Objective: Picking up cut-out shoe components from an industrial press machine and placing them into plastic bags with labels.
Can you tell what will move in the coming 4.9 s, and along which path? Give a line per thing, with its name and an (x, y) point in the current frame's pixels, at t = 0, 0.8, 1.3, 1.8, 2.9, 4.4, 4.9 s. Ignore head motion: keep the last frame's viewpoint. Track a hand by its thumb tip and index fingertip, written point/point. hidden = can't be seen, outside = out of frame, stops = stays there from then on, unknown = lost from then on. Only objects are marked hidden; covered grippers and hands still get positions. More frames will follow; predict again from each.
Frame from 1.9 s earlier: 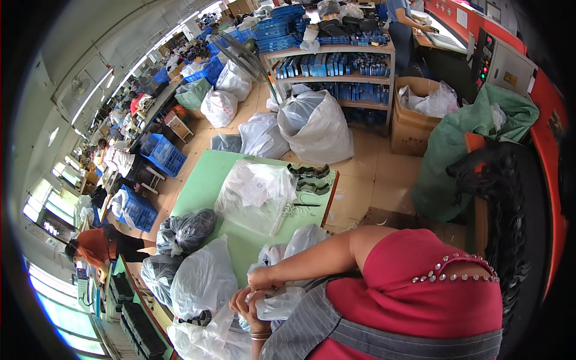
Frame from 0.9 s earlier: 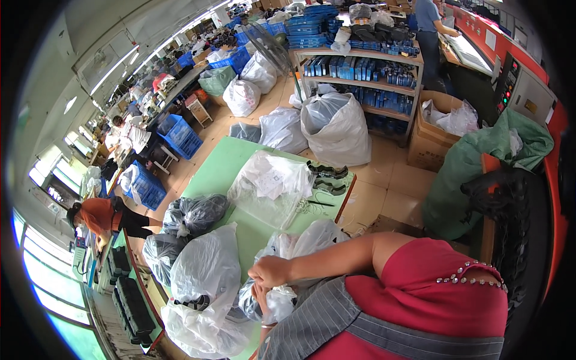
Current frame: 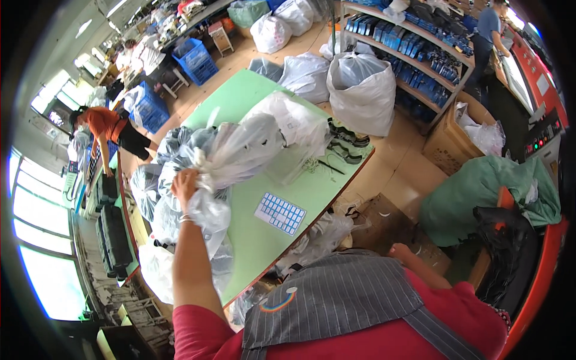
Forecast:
knotted plastic bag bundle of dark parts: (225, 162) (256, 162) stops
sheet of blue-bordered labels: (280, 213) (285, 212) (298, 225) (309, 223) (268, 237) (274, 228) (283, 226)
left hand: (200, 176)/(200, 166) (255, 287)/(252, 275) (274, 293)/(271, 285) (286, 226)/(297, 219) (293, 245)/(291, 238) (282, 243)/(283, 251) (288, 237)/(286, 238)
right hand: (388, 255)/(392, 255) (296, 219)/(301, 206) (307, 228)/(309, 224) (340, 226)/(333, 221) (295, 237)/(292, 232) (289, 237)/(289, 233) (300, 242)/(298, 237)

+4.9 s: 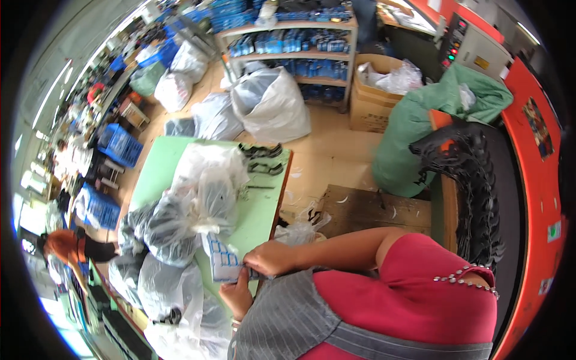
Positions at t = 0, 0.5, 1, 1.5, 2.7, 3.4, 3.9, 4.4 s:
knotted plastic bag bundle of dark parts: (191, 216) (191, 216) (191, 216) (191, 216) (191, 216) (192, 217) (182, 210) (173, 212)
sheet of blue-bordered labels: (225, 261) (226, 261) (232, 268) (231, 265) (276, 260) (229, 274) stops
small sticker label: hidden hidden hidden hidden hidden (314, 218) (327, 217) hidden
left hand: (242, 268)/(242, 270) (246, 269)/(246, 269) (253, 275)/(250, 273) (252, 274)/(248, 271) (268, 263)/(267, 261) (219, 224)/(212, 229) (194, 223)/(192, 219) (124, 265)/(123, 239)
right hand: (254, 267)/(250, 263) (255, 266)/(251, 260) (258, 269)/(252, 265) (251, 268)/(250, 264) (310, 239)/(307, 238) (318, 218)/(316, 216) (329, 217)/(328, 214) (249, 198)/(243, 190)

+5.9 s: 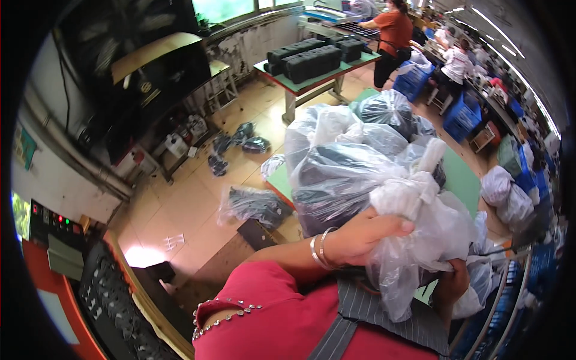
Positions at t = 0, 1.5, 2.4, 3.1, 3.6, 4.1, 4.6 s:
curved metal cutting die: hidden (358, 153) outside outside (103, 341) (115, 345) (118, 347)
left hand: (405, 226)/(419, 209) (354, 166)/(357, 162) outside outside outside (133, 351)/(135, 358) (134, 352)/(137, 358)
right hand: (447, 265)/(446, 261) (360, 316)/(360, 314) outside (151, 355)/(146, 352) (123, 333)/(118, 334) (57, 268)/(50, 261) (46, 235)/(39, 229)

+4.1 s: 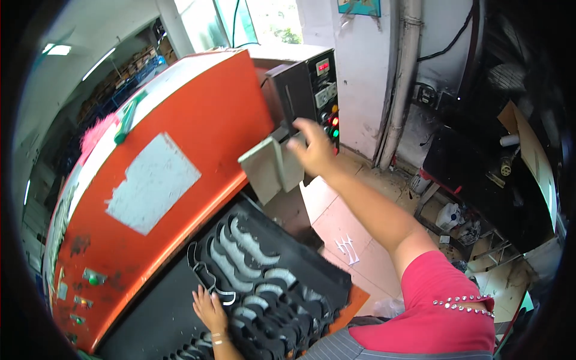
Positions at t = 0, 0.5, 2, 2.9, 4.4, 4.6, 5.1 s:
curved metal cutting die: (207, 273) (206, 277) (214, 266) (206, 275) hidden hidden (216, 282)
cutting board with layered black material: (216, 315) (216, 315) (216, 315) (216, 314) (189, 307) (198, 322) (212, 346)
left hand: (213, 296)/(202, 288) (212, 298)/(203, 291) (217, 278)/(203, 263) (197, 286)/(191, 272) outside outside (228, 333)/(215, 320)
right hand: (292, 147)/(297, 126) (327, 89)/(330, 70) (242, 300)/(234, 279) (241, 305)/(232, 274) (227, 357)/(214, 347) outside/(226, 357) (225, 302)/(232, 288)

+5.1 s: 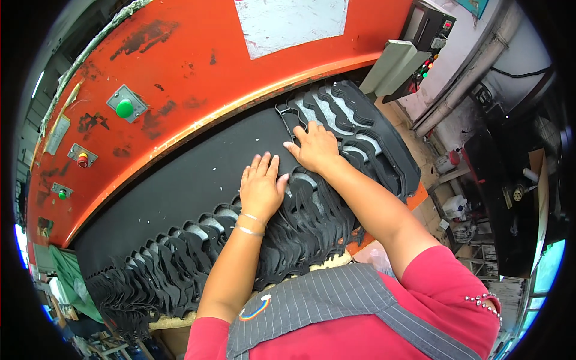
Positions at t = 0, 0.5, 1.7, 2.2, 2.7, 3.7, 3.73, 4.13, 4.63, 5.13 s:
curved metal cutting die: (291, 121) (307, 138) (317, 220) (372, 191) (371, 157) (298, 144) (297, 144) (307, 132) (293, 150) (294, 210)
cutting board with layered black material: (248, 198) (254, 203) (261, 199) (261, 199) (261, 199) (261, 199) (261, 199) (261, 199) (263, 207) (189, 291)
stack of black cut shoe pieces: hidden hidden (292, 223) (232, 175) (293, 98) (267, 256) stops
left hand: (283, 177)/(276, 158) (282, 201)/(278, 181) (319, 238)/(308, 207) (240, 181)/(225, 171) (313, 120)/(298, 112) (247, 192)/(233, 171) (255, 182)/(242, 159) (277, 181)/(268, 151) (280, 175)/(265, 146) (75, 253)/(67, 261)
right hand: (291, 145)/(302, 133) (308, 173)/(316, 161) (326, 276)/(320, 262) (367, 244)/(374, 239) (358, 197)/(366, 198) (300, 185)/(296, 154) (304, 188)/(300, 154) (303, 189)/(297, 165) (301, 185)/(293, 154) (166, 248)/(160, 202)

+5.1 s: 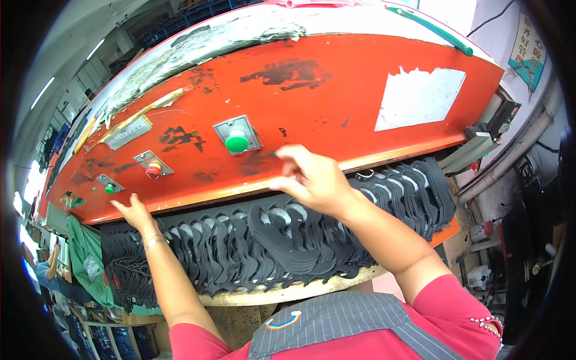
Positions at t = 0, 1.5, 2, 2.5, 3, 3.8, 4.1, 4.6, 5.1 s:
curved metal cutting die: (363, 174) (370, 206) (370, 222) (372, 227) (386, 252) (366, 298) (354, 229) stops
cutting board with layered black material: (270, 225) (275, 289) (310, 297) (322, 289) stops
stack of black cut shoe pieces: hidden hidden hidden hidden (394, 258) (311, 308) (270, 329) (260, 327) (260, 327)
left hand: (129, 195)/(114, 199) (253, 287)/(247, 280) (221, 301)/(216, 286) (219, 302)/(209, 288) (349, 287)/(354, 265) (321, 326)/(297, 312) (271, 329)/(269, 325) (337, 256)/(320, 239) (348, 254)/(336, 234)
right hand: (272, 185)/(281, 156) (373, 233)/(378, 214) (367, 255)/(375, 249) (373, 265)/(379, 258) (418, 294)/(419, 283) (389, 342)/(390, 327) (361, 267)/(361, 245) (359, 266)/(358, 246) (363, 273)/(362, 254)

